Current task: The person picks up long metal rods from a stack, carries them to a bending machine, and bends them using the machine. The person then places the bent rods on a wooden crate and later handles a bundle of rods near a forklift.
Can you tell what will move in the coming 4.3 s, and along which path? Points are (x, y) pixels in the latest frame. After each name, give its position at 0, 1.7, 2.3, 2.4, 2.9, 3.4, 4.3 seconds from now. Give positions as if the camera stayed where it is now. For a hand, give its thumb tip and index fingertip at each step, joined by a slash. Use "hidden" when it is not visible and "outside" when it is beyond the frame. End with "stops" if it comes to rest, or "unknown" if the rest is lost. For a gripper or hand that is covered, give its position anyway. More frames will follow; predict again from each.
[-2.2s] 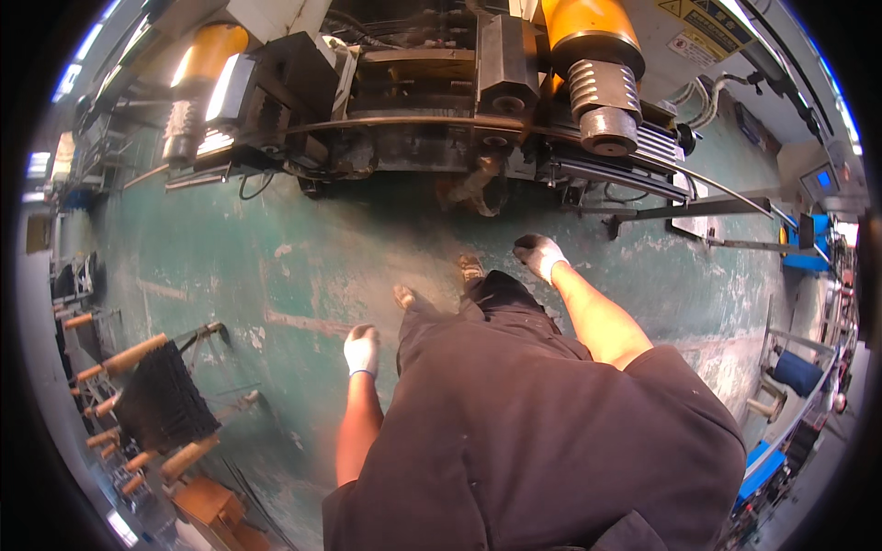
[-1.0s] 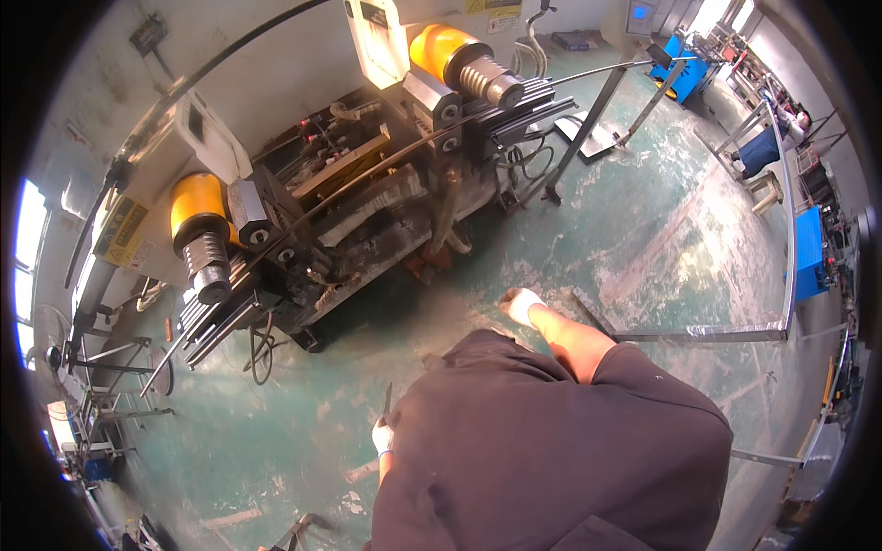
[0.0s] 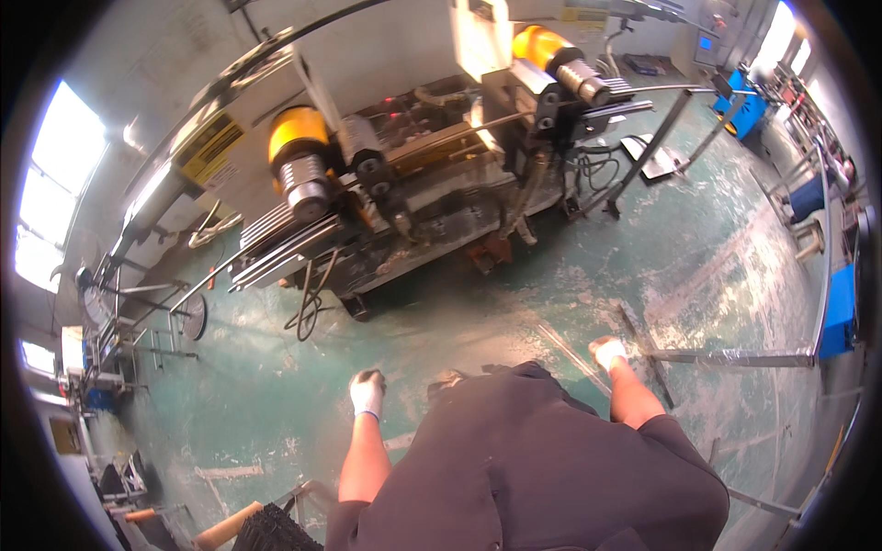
long thin metal rod: (441, 139) (441, 139) (456, 151) (457, 150) (453, 150) (464, 160) (450, 172)
left hand: (376, 377)/(378, 374) (173, 55)/(181, 64) (159, 81)/(161, 89) (160, 81)/(162, 90) (160, 78)/(163, 91) (158, 114)/(156, 130) (180, 108)/(166, 122)
right hand: (589, 344)/(590, 345) outside outside outside outside outside outside

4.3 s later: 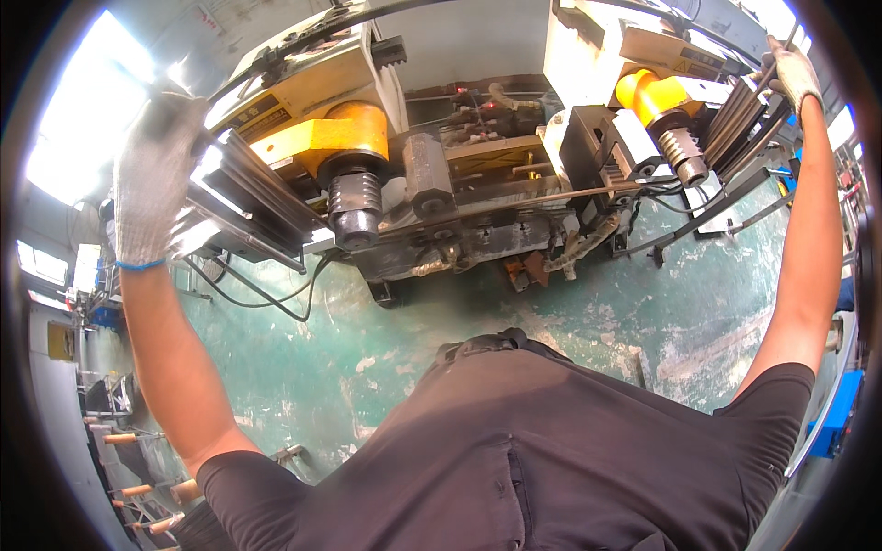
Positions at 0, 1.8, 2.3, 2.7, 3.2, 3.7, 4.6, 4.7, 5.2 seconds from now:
long thin metal rod: (517, 207) (503, 213) (235, 217) (180, 182) (233, 296) (196, 347) outside outside outside
green and black tape measure: hidden hidden hidden hidden (270, 44) outside (190, 464) (205, 497) outside
left hand: (201, 105)/(187, 113) (101, 211)/(141, 182) (78, 339)/(87, 321) (85, 445)/(83, 429) unknown

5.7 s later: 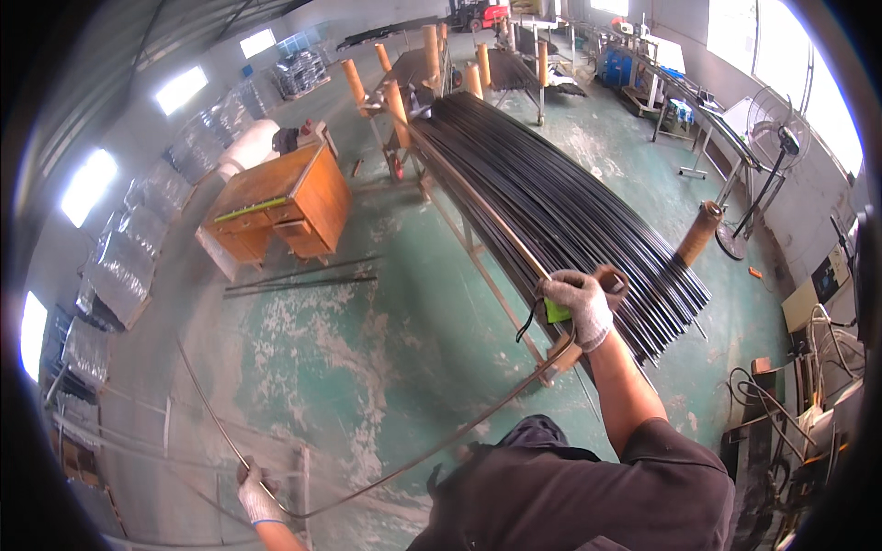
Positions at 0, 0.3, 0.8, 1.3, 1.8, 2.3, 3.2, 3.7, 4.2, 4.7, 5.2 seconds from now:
long thin metal rod: (441, 445) (349, 370) (262, 271) (245, 246) (242, 216) (238, 201) (232, 205) (232, 205) (232, 205) hidden hidden
green and black tape measure: (555, 309) (434, 263) (332, 214) (291, 207) (285, 185) (259, 193) (224, 205) (224, 205) hidden hidden hidden
left hand: (251, 464)/(247, 458) (232, 413)/(231, 408) (194, 323)/(193, 319) (200, 278)/(199, 277) (207, 240)/(206, 240) (217, 221)/(216, 221) (173, 275)/(174, 275) (174, 275)/(175, 277) (189, 209)/(190, 209) (207, 191)/(208, 193) (231, 155)/(231, 157)
right hand: (548, 285)/(544, 286) (448, 249)/(448, 254) (344, 209)/(349, 213) (302, 203)/(307, 207) (293, 186)/(296, 190) (285, 180)/(287, 180) (197, 212)/(198, 208) (167, 209)/(167, 208) (207, 187)/(209, 187) (221, 148)/(223, 149) (258, 170)/(261, 171)

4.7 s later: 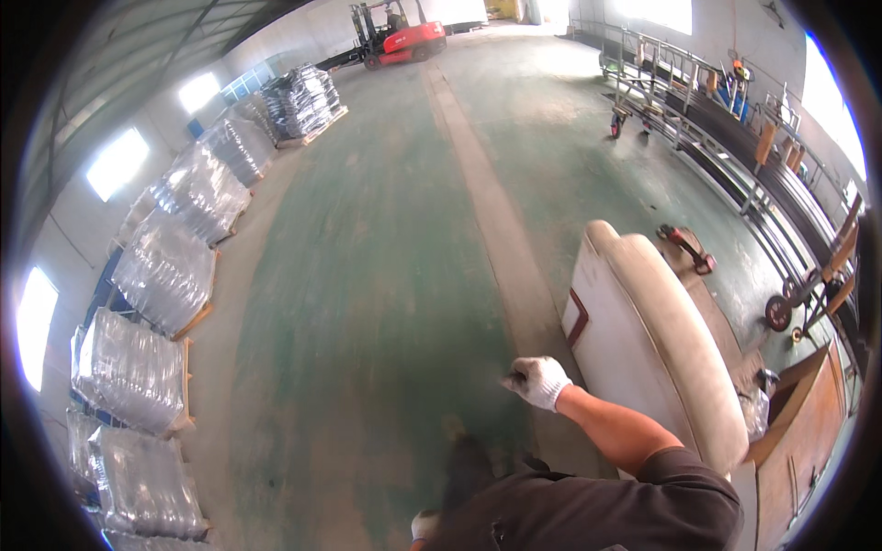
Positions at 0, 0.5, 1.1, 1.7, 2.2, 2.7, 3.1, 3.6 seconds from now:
left hand: (441, 514)/(443, 514) (351, 317)/(352, 322) (380, 224)/(380, 231) (374, 133)/(374, 137) (381, 131)/(380, 136) (382, 90)/(382, 92) (385, 94)/(385, 97) (381, 73)/(381, 75)
right hand: (509, 379)/(521, 375) (549, 365)/(551, 362) (444, 150)/(449, 154) (471, 177)/(477, 180) (412, 87)/(415, 89) (448, 115)/(452, 116) (413, 70)/(415, 71) (435, 87)/(436, 88)

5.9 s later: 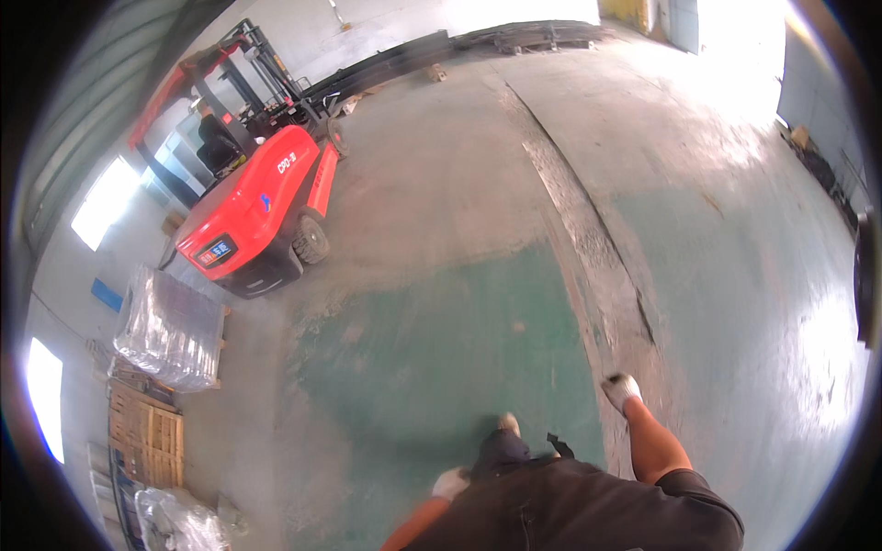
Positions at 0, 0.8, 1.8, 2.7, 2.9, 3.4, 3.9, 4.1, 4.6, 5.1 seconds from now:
left hand: (469, 479)/(466, 479) (398, 231)/(397, 237) (386, 126)/(387, 131) (367, 100)/(367, 103) (370, 101)/(370, 104) (358, 101)/(358, 102) (347, 95)/(347, 96) (347, 90)/(347, 92) (334, 87)/(335, 87) (348, 85)/(348, 88)
right hand: (598, 385)/(600, 385) (543, 246)/(548, 250) (466, 119)/(469, 120) (440, 98)/(442, 99) (409, 82)/(411, 84) (388, 78)/(391, 78) (383, 78)/(385, 79) (368, 72)/(370, 73) (364, 74)/(366, 76) (350, 78)/(348, 78)

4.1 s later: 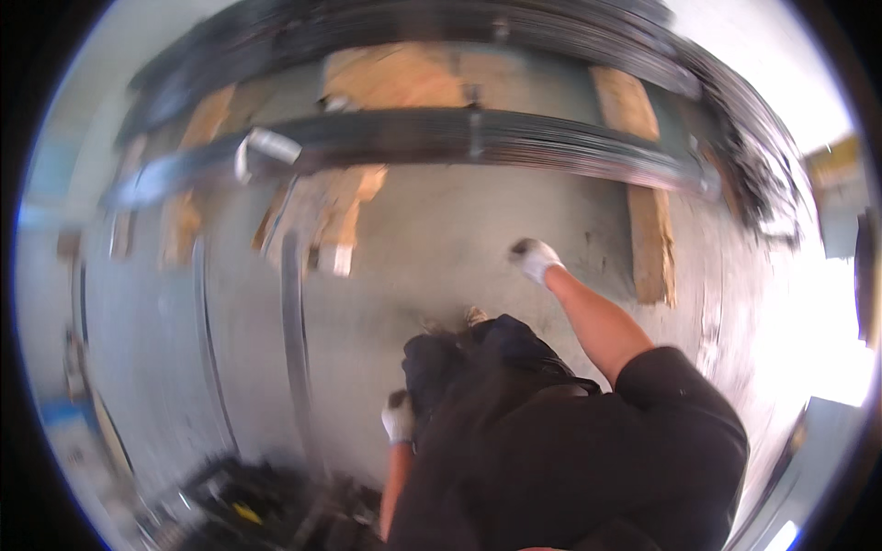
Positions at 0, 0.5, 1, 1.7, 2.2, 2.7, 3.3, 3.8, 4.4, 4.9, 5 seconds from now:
left hand: (407, 397)/(404, 393) (299, 284)/(307, 289) (391, 322)/(389, 323) (391, 364)/(394, 364) (368, 316)/(374, 321) (310, 293)/(314, 297) (338, 338)/(340, 340) (457, 415)/(458, 414) (542, 511)/(542, 506) outside/(575, 548) outside
right hand: (509, 259)/(513, 259) (476, 242)/(479, 239) (370, 166)/(355, 152) (241, 187)/(228, 177) (293, 155)/(284, 148) (192, 164)/(184, 157) (313, 199)/(302, 198) (311, 331)/(301, 333) (412, 479)/(405, 472) outside outside

